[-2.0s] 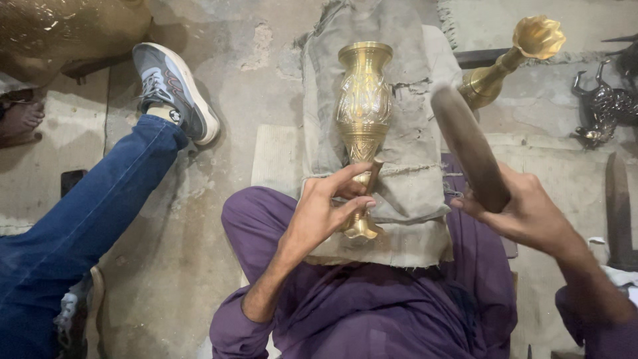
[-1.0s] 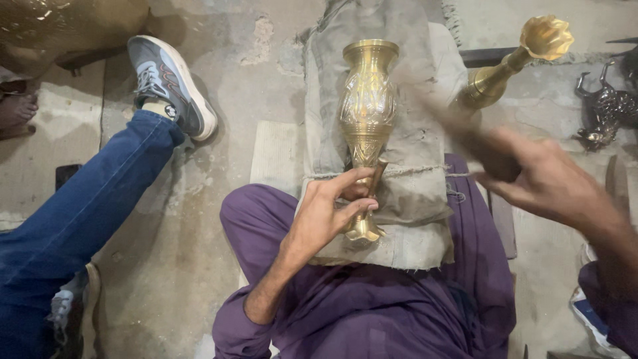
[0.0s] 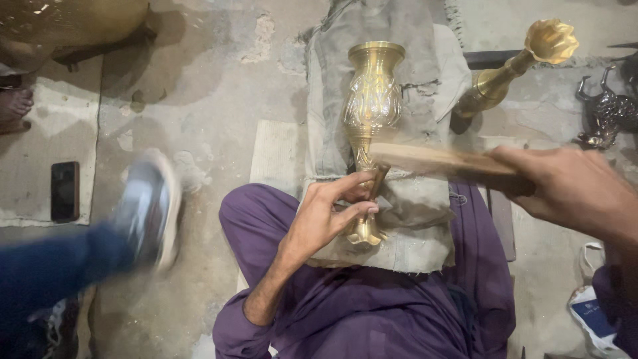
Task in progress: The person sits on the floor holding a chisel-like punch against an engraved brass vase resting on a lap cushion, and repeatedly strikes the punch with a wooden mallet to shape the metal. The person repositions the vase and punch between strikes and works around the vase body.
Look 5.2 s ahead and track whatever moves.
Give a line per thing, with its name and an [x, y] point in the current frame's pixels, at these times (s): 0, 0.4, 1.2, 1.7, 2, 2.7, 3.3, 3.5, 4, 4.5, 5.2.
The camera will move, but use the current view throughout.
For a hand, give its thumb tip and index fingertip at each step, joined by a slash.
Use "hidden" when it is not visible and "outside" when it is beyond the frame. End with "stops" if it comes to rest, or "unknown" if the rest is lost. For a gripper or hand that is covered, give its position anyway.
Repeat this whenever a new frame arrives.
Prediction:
wooden mallet stick: [454, 168] [465, 138] [450, 155] [449, 164] [448, 156] [486, 136] [447, 165] [474, 117] [468, 111] [447, 139] [475, 129]
right hand: [501, 190]/[498, 157] [487, 179]/[499, 152] [491, 182]/[492, 152] [498, 184]/[489, 150] [492, 180]/[495, 149] [498, 176]/[495, 146] [501, 179]/[492, 149] [492, 172]/[488, 137] [486, 165]/[495, 128] [494, 160]/[489, 129] [506, 165]/[496, 137]

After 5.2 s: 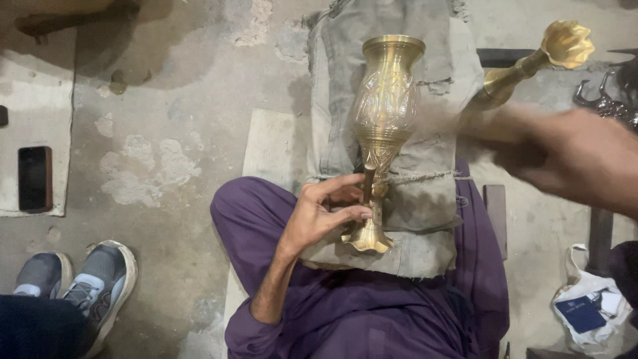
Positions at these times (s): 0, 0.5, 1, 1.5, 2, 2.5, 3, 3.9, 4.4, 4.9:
wooden mallet stick: [478, 130] [460, 102] [441, 135] [443, 155] [446, 138] [378, 241] [364, 232] [539, 190] [468, 151] [447, 161]
small metal punch: [368, 188] [366, 189] [367, 190] [364, 191] [365, 188] hidden hidden [345, 179] [372, 185] [376, 184]
left hand: [364, 212]/[364, 176] [365, 214]/[366, 180] [364, 214]/[363, 178] [360, 212]/[363, 180] [363, 213]/[360, 177] [328, 245]/[329, 227] [338, 241]/[337, 234] [352, 196]/[337, 153] [372, 211]/[370, 171] [375, 210]/[376, 171]
right hand: [508, 167]/[499, 139] [493, 157]/[498, 121] [497, 159]/[491, 125] [502, 164]/[488, 134] [497, 166]/[488, 137] [414, 262]/[405, 231] [401, 254]/[399, 224] [418, 237]/[430, 226] [465, 216]/[481, 159] [468, 203]/[470, 153]

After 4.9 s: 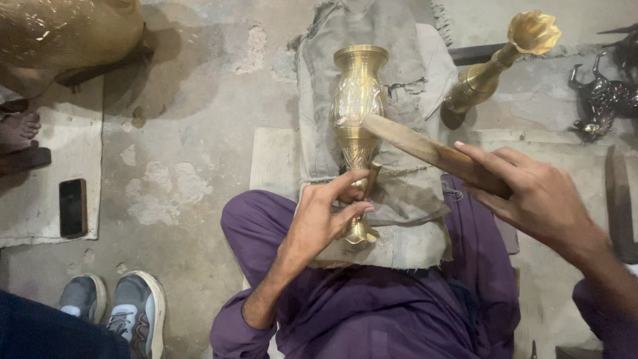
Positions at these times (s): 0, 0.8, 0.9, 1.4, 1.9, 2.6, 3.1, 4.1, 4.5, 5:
wooden mallet stick: [439, 157] [467, 131] [450, 167] [460, 161] [462, 159] [460, 158] [455, 166] [469, 136] [448, 162] [445, 165]
right hand: [464, 196]/[460, 147] [485, 185]/[485, 128] [495, 197]/[471, 152] [503, 199]/[494, 165] [496, 203]/[476, 151] [498, 190]/[487, 144] [505, 197]/[485, 152] [499, 184]/[482, 136] [500, 182]/[465, 142] [500, 191]/[467, 148]

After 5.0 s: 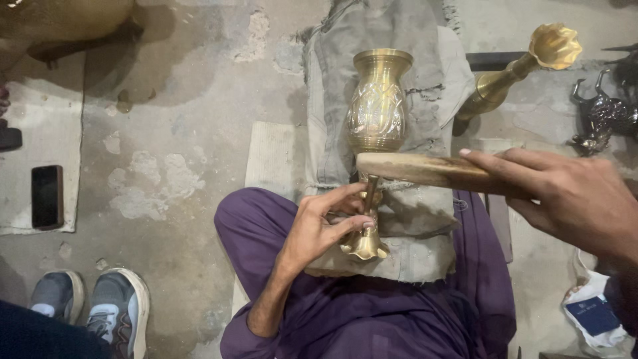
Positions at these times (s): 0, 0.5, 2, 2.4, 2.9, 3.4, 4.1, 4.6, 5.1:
wooden mallet stick: [449, 174] [477, 152] [454, 159] [369, 261] [361, 220] [548, 228] [452, 170] [448, 176] [444, 177]
small metal punch: [370, 195] [369, 198] [298, 207] [302, 206] [307, 205] [312, 203] [367, 195] [369, 196] [375, 193]
left hand: [368, 223]/[366, 185] [369, 222]/[367, 184] [318, 214]/[305, 188] [341, 253]/[339, 231] [332, 250]/[339, 238] [315, 198]/[314, 182] [372, 218]/[367, 173] [375, 219]/[369, 177] [380, 218]/[377, 179]
right hand: [502, 203]/[473, 157] [498, 190]/[476, 144] [480, 215]/[478, 161] [395, 272]/[386, 238] [386, 252]/[386, 221] [429, 244]/[447, 232] [455, 228]/[467, 180] [460, 224]/[472, 179] [462, 216]/[465, 169]

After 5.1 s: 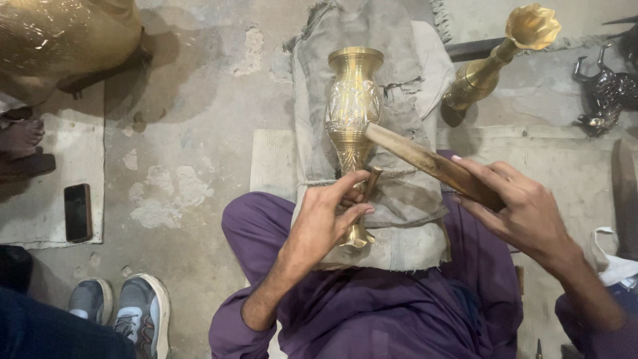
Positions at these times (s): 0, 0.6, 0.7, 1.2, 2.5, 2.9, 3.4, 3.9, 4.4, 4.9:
wooden mallet stick: [439, 168] [450, 166] [456, 160] [461, 171] [461, 165] [475, 156] [478, 143] [476, 140] [467, 156] [473, 148]
right hand: [460, 206]/[459, 158] [485, 206]/[465, 154] [488, 194]/[474, 145] [498, 205]/[480, 157] [490, 197]/[476, 147] [503, 200]/[489, 145] [490, 197]/[491, 135] [495, 193]/[492, 134] [500, 197]/[487, 140] [494, 187]/[489, 129]

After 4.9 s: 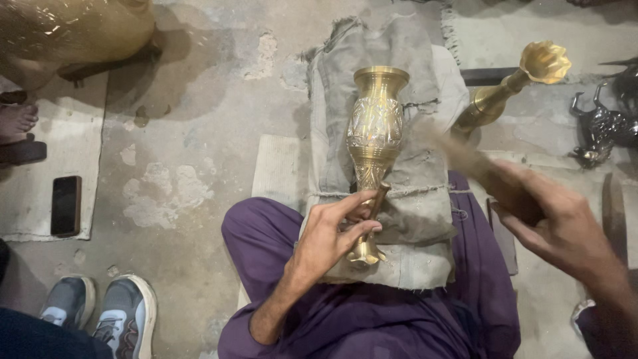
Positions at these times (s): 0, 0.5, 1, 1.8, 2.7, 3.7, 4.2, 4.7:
wooden mallet stick: [480, 172] [464, 187] [480, 167] [459, 191] [468, 169] [459, 179] stops
right hand: [499, 210]/[499, 155] [503, 217]/[480, 172] [505, 212]/[500, 156] [511, 223]/[480, 178] [500, 202]/[481, 145] [512, 207]/[484, 166] [520, 208]/[484, 169] [517, 203]/[480, 165]

